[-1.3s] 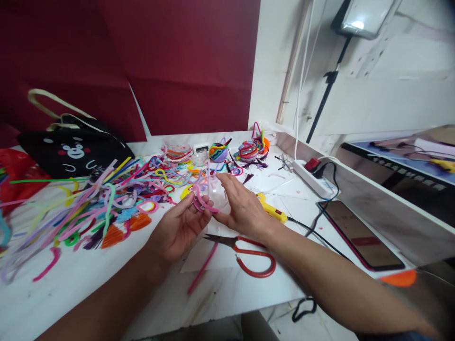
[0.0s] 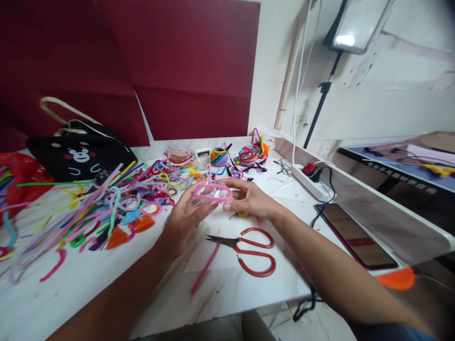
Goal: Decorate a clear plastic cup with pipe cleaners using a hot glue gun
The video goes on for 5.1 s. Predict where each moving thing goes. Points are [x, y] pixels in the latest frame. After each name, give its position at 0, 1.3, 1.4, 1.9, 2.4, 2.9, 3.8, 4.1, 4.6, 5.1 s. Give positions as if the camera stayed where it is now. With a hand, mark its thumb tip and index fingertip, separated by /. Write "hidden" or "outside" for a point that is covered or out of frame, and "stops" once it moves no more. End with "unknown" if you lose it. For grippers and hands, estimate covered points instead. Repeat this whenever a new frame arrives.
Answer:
left hand: [211, 204]/[209, 185] [216, 206]/[209, 184] [217, 206]/[210, 184] [207, 199]/[200, 177] [192, 189]/[201, 180] [197, 195]/[199, 185] [201, 200]/[202, 183] [199, 199]/[199, 185] [201, 197]/[189, 183] [204, 200]/[188, 184]
right hand: [223, 210]/[215, 185] [222, 196]/[217, 184] [223, 196]/[218, 185] [222, 202]/[217, 182] [222, 207]/[216, 182] [222, 208]/[216, 184] [225, 203]/[218, 181] [224, 206]/[215, 182] [218, 203]/[215, 184] [217, 206]/[209, 204]

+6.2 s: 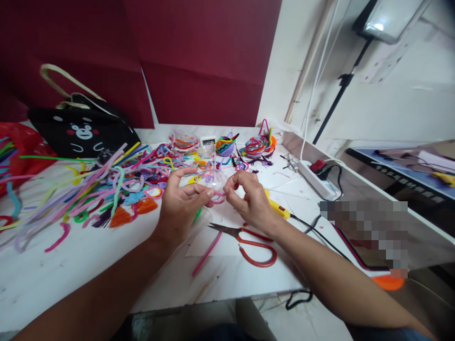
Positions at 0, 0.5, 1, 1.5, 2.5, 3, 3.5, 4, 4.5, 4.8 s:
clear plastic cup with pink trim: [214, 186] [213, 184] [214, 185] [210, 185] [215, 180] [218, 178] [220, 176] [217, 182] [219, 187] [218, 187]
left hand: [215, 192]/[196, 173] [209, 186]/[191, 170] [209, 185]/[193, 171] [212, 186]/[197, 173] [205, 184]/[196, 172] [205, 183]/[198, 168] [201, 182]/[203, 166] [202, 177]/[205, 172] [206, 178]/[208, 176] [204, 178]/[206, 178]
right hand: [227, 188]/[229, 194] [224, 217]/[225, 212] [219, 203]/[218, 192] [218, 199]/[212, 189] [228, 180]/[229, 167] [235, 176]/[237, 168] [236, 176]/[240, 164] [236, 181]/[234, 164] [234, 175]/[229, 169] [231, 177]/[224, 172]

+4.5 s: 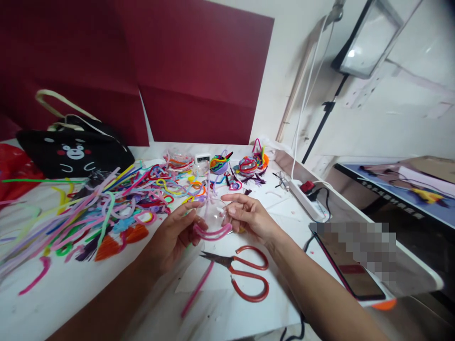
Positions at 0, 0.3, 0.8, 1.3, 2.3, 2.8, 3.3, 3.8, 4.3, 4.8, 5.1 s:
clear plastic cup with pink trim: [213, 220] [212, 219] [214, 222] [213, 221] [225, 206] [223, 213] [226, 208] stops
lilac pipe cleaner: [208, 189] [208, 189] [208, 189] [208, 189] [208, 189] [208, 189] [208, 189] [207, 201] [200, 198] [197, 193] [202, 194]
left hand: [200, 212]/[203, 206] [198, 211]/[201, 207] [202, 212]/[203, 210] [202, 211]/[203, 210] [191, 207]/[188, 201] [189, 206]/[186, 204] [200, 203]/[203, 204] [208, 198]/[200, 207] [205, 202]/[203, 196] [197, 192]/[192, 196] [198, 194]/[198, 196]
right hand: [228, 210]/[223, 201] [225, 213]/[218, 202] [208, 252]/[218, 202] [209, 250]/[218, 200] [219, 223]/[228, 192] [218, 229]/[224, 197] [222, 222]/[229, 194] stops

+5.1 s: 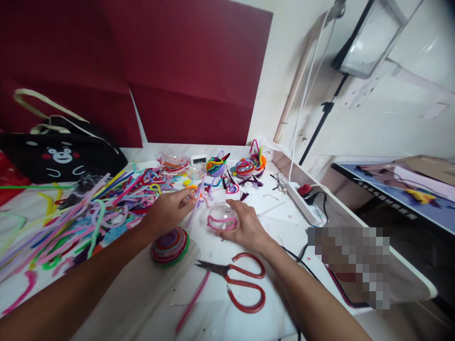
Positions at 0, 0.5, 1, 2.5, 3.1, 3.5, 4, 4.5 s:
clear plastic cup with pink trim: [222, 218] [216, 222] [208, 225] [205, 224] [205, 223] [203, 223] [206, 221] [211, 218]
lilac pipe cleaner: [197, 201] [200, 189] stops
left hand: [193, 202]/[193, 203] [156, 213]/[157, 208] [157, 216]/[157, 209] [162, 218]/[165, 214] [161, 218]/[164, 215] [162, 219]/[165, 215] [187, 226]/[192, 212] [206, 230]/[220, 213]
right hand: [217, 234]/[224, 202] [213, 239]/[219, 206] [206, 244]/[210, 211] [215, 236]/[217, 240] [213, 232]/[217, 238] [210, 228]/[216, 236] [214, 225]/[217, 232] [219, 220]/[220, 226]

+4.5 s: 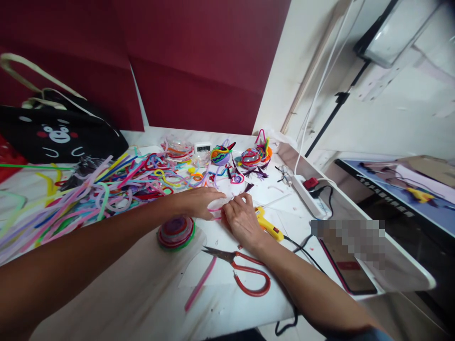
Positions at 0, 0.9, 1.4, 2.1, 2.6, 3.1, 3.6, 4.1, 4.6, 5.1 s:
clear plastic cup with pink trim: [217, 207] [219, 205] [220, 204] [220, 203] [221, 201] [221, 201] [221, 201] [222, 201] [220, 196] [223, 200]
left hand: [212, 218]/[225, 202] [215, 215]/[227, 201] [217, 215]/[228, 199] [220, 214]/[229, 195] [218, 212]/[228, 193] [217, 213]/[228, 195] [217, 213]/[228, 194] [216, 213]/[227, 193] [217, 209]/[226, 189] [219, 210]/[229, 190]
right hand: [226, 208]/[226, 214] [235, 211]/[235, 213] [226, 213]/[228, 212] [228, 207]/[229, 211] [229, 205]/[232, 211] stops

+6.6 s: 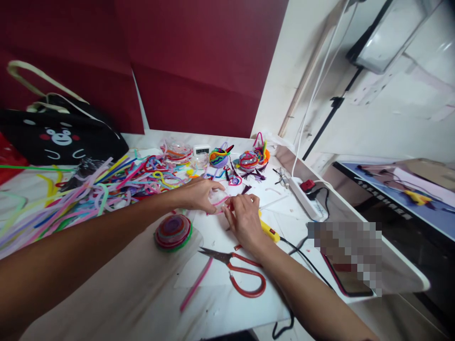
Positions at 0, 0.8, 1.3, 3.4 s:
clear plastic cup with pink trim: [218, 200] [220, 202] [218, 203] [212, 211]
left hand: [215, 210]/[223, 191] [217, 211]/[226, 193] [216, 212]/[225, 195] [65, 176]/[61, 169]
right hand: [223, 206]/[227, 207] [231, 205]/[229, 212] [213, 231]/[212, 240] [199, 252]/[205, 257]

